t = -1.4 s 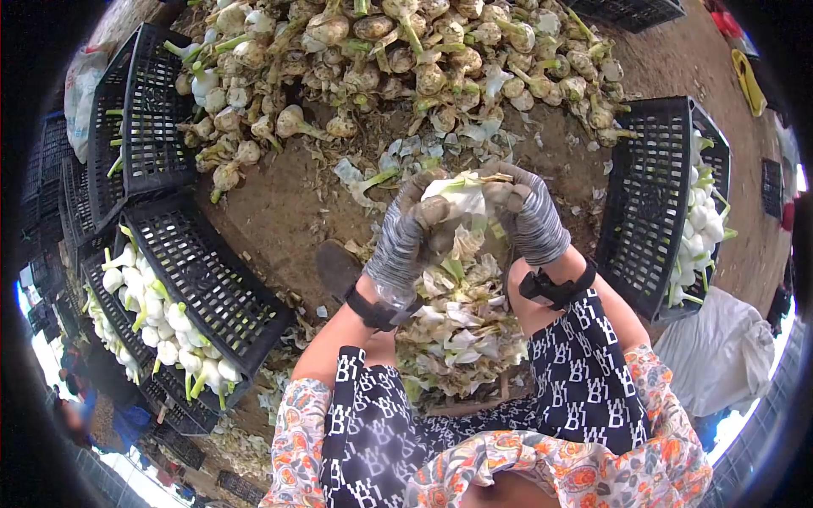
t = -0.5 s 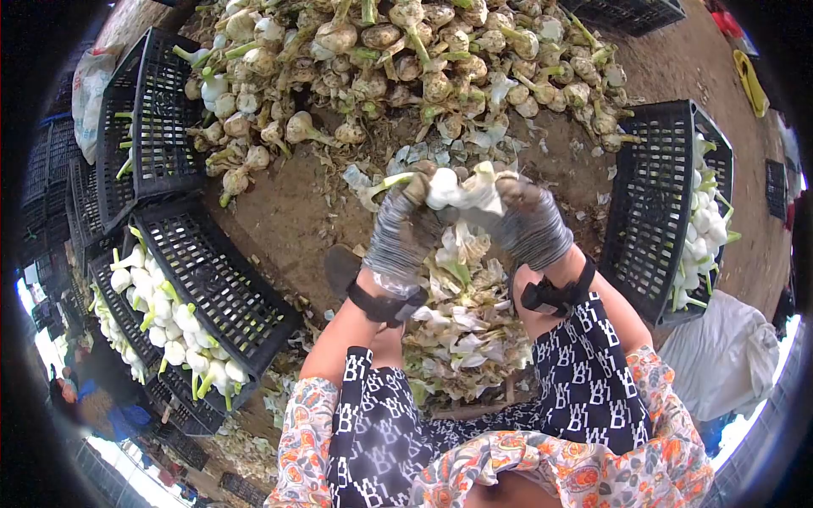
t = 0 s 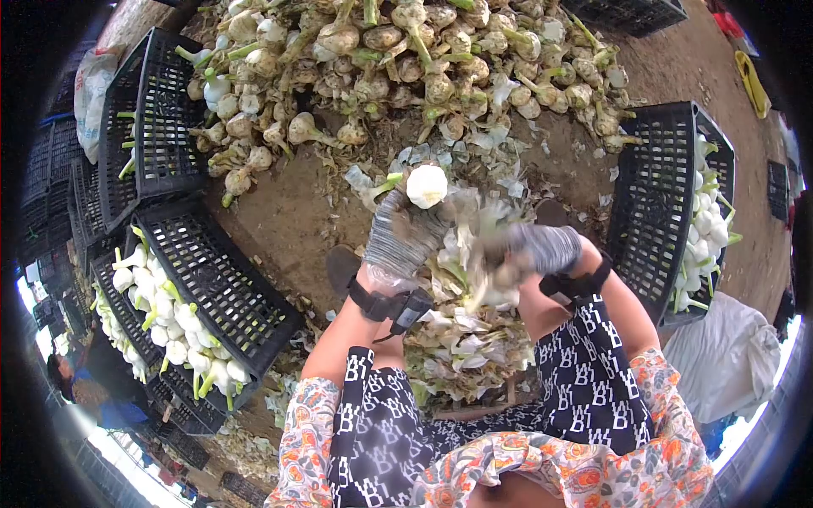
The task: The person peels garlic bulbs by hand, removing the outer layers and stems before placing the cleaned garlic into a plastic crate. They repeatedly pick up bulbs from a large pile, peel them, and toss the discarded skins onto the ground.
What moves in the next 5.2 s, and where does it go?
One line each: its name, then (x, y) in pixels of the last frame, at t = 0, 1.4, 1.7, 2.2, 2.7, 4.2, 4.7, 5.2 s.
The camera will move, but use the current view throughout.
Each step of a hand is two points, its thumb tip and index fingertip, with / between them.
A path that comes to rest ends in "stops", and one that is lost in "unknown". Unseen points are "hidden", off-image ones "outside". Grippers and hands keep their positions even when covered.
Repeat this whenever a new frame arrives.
garlic bulb with green stem: (427, 185) (707, 235) hidden hidden hidden hidden hidden hidden
garlic bulb with green stem: hidden hidden hidden (523, 119) (469, 172) (455, 182) (427, 186) (429, 195)
left hand: (404, 178)/(428, 174) (499, 186)/(505, 152) (479, 267)/(491, 250) (488, 248)/(491, 221) (490, 200)/(459, 150) (441, 176)/(459, 167) (406, 153)/(435, 161) (401, 168)/(445, 173)
right hand: (502, 281)/(482, 275) (707, 233)/(692, 191) (542, 117)/(543, 94) (522, 123)/(528, 105) (495, 157)/(484, 154) (482, 181)/(476, 167) (458, 200)/(453, 185) (476, 186)/(449, 173)

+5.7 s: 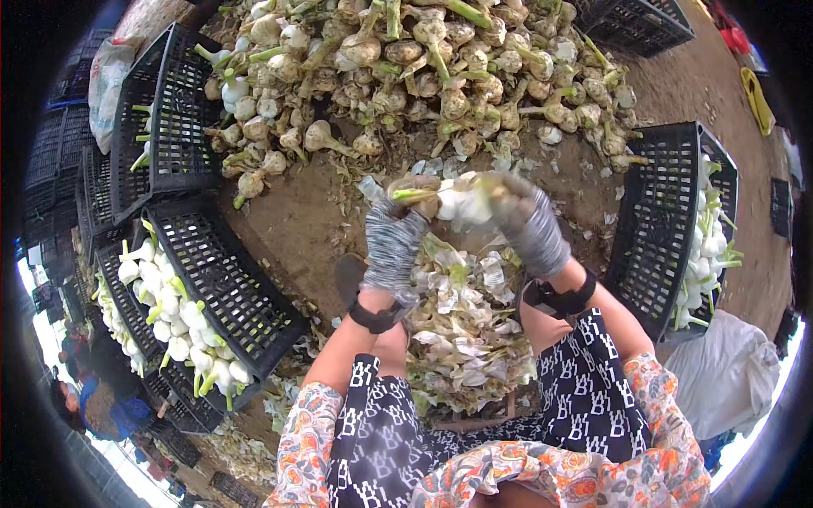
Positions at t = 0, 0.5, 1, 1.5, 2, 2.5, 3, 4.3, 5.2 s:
garlic bulb with green stem: (453, 201) (410, 179) (437, 190) (652, 214) hidden hidden hidden hidden hidden
garlic bulb with green stem: (555, 113) (555, 113) (555, 113) (555, 113) (559, 115) (485, 189) (446, 206) (414, 208) (429, 232)
left hand: (438, 201)/(435, 184) (385, 185)/(410, 173) (417, 189)/(427, 180) (435, 203)/(438, 202) (483, 254)/(478, 237) (477, 223)/(453, 185) (460, 231)/(439, 186) (390, 189)/(422, 196) (411, 218)/(420, 200)
right hand: (496, 203)/(478, 182) (508, 276)/(476, 240) (531, 155)/(517, 142) (660, 236)/(636, 202) (563, 135)/(563, 117) (496, 196)/(507, 165) (465, 196)/(463, 187) (453, 221)/(442, 204) (461, 242)/(460, 202)

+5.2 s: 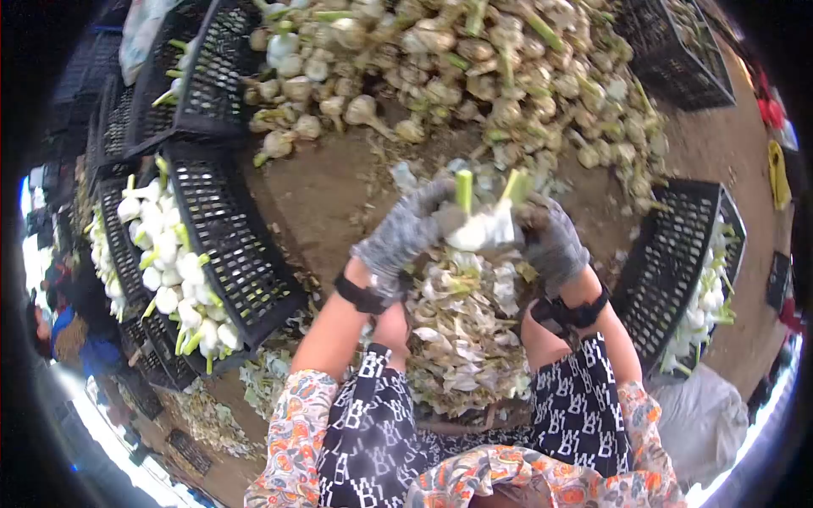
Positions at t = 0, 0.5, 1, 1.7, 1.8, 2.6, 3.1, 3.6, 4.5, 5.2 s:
garlic bulb with green stem: (467, 231) (459, 191) (499, 214) hidden hidden hidden hidden hidden hidden hidden
garlic bulb with pale green stem: hidden hidden hidden (596, 156) (597, 148) (482, 205) (472, 195) (457, 187) (470, 205) (489, 189)
left hand: (467, 214)/(472, 198) (430, 173)/(457, 174) (477, 199)/(477, 191) (499, 273)/(497, 253) (497, 267)/(494, 246) (500, 236)/(475, 173) (477, 209)/(467, 177) (436, 163)/(464, 181) (458, 169)/(477, 183) (476, 186)/(469, 173)
right hand: (497, 247)/(504, 209) (550, 241)/(519, 229) (504, 223)/(501, 190) (601, 166)/(602, 149) (596, 160)/(596, 144) (506, 190)/(499, 186) (507, 208)/(500, 193) (492, 213)/(491, 192) (503, 214)/(494, 204) (514, 224)/(506, 204)

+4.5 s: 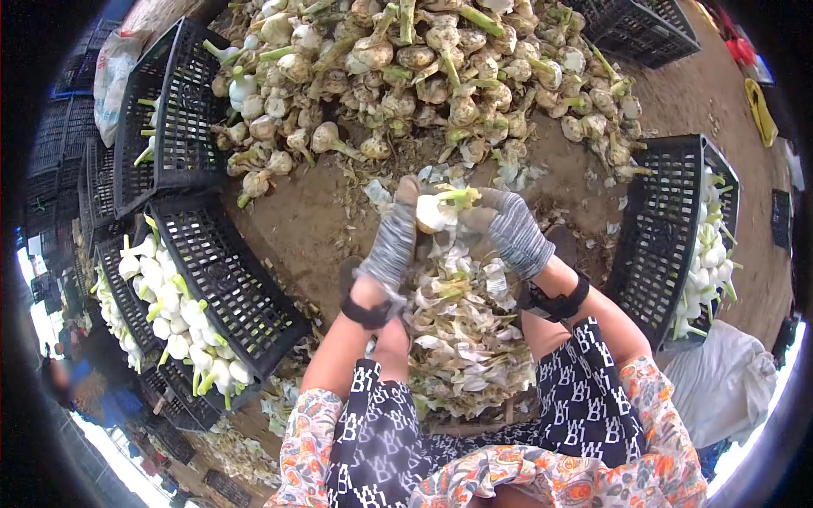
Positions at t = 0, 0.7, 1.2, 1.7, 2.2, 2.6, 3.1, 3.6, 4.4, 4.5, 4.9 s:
garlic bulb with pale green stem: (433, 212) (447, 193) (429, 203) (640, 220) hidden hidden hidden hidden hidden hidden hidden
small garlic bulb with stem: hidden hidden hidden hidden (520, 148) (474, 208) (476, 213) (460, 208) (474, 224) (477, 226) (471, 217)
left hand: (413, 180)/(438, 189) (433, 194)/(428, 181) (403, 197)/(428, 182) (475, 227)/(472, 209) (478, 221)/(480, 213) (487, 223)/(474, 190) (489, 237)/(467, 191) (446, 206)/(463, 191) (456, 217)/(476, 209) (454, 216)/(479, 211) (457, 216)/(471, 201)
right hand: (467, 215)/(458, 206) (478, 223)/(464, 206) (512, 277)/(488, 256) (663, 236)/(630, 204) (520, 155)/(531, 139) (500, 218)/(509, 198) (493, 203)/(490, 197) (502, 219)/(493, 206) (498, 214)/(489, 202) stops

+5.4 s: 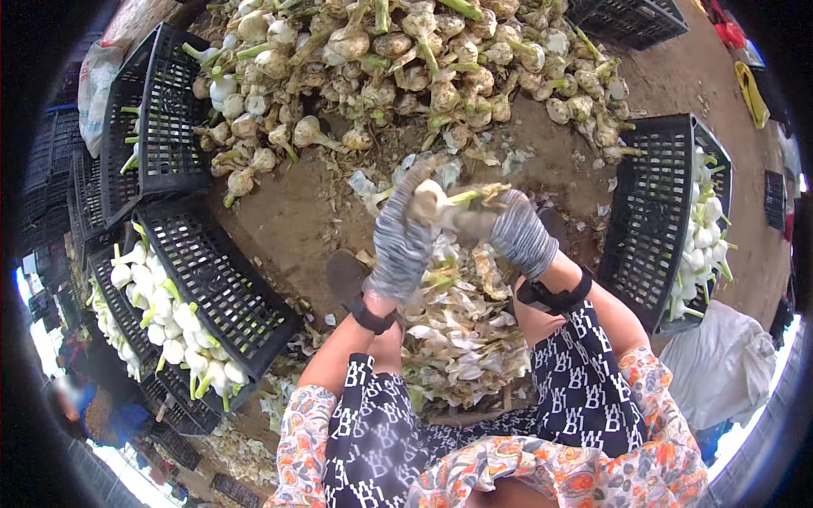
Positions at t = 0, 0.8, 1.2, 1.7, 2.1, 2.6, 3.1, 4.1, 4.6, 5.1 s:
small garlic bulb with stem: (428, 202) (444, 207) (439, 202) (458, 196) (442, 194) (444, 196) (430, 180) (719, 235) hidden hidden
large garlic bulb with green stem: hidden hidden hidden hidden hidden hidden hidden hidden (611, 132) (466, 190)
left hand: (435, 201)/(427, 173) (419, 181)/(446, 187) (449, 206)/(445, 181) (431, 200)/(437, 170) (439, 193)/(435, 171) (415, 198)/(436, 179) (405, 182)/(423, 170) (491, 233)/(485, 204) (483, 241)/(483, 228) (493, 226)/(451, 163)
right hand: (458, 217)/(453, 211) (467, 229)/(457, 203) (480, 207)/(469, 192) (497, 200)/(476, 191) (476, 231)/(470, 210) (546, 187)/(481, 171) (509, 282)/(486, 270) (716, 251)/(693, 194) (596, 131)/(608, 123) (493, 174)/(489, 189)

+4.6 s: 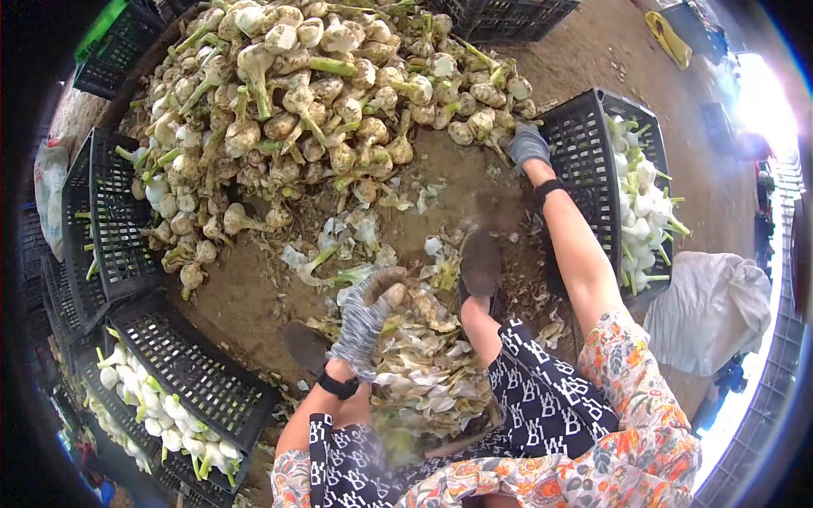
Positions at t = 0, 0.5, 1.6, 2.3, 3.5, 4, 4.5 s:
large garlic bulb with green stem: (521, 135) (369, 249) (348, 276) (349, 266) (319, 254) (165, 263) hidden
left hand: (399, 289)/(400, 276) (399, 276)/(349, 228) (318, 249)/(347, 255) (325, 256)/(338, 243) (304, 267)/(320, 247) (163, 289)/(166, 269) (238, 268)/(252, 249)
right hand: (505, 140)/(516, 127) (390, 226)/(394, 240) (379, 268)/(370, 259) (388, 257)/(380, 240) (378, 268)/(380, 250) (408, 260)/(401, 243) (480, 160)/(496, 143)

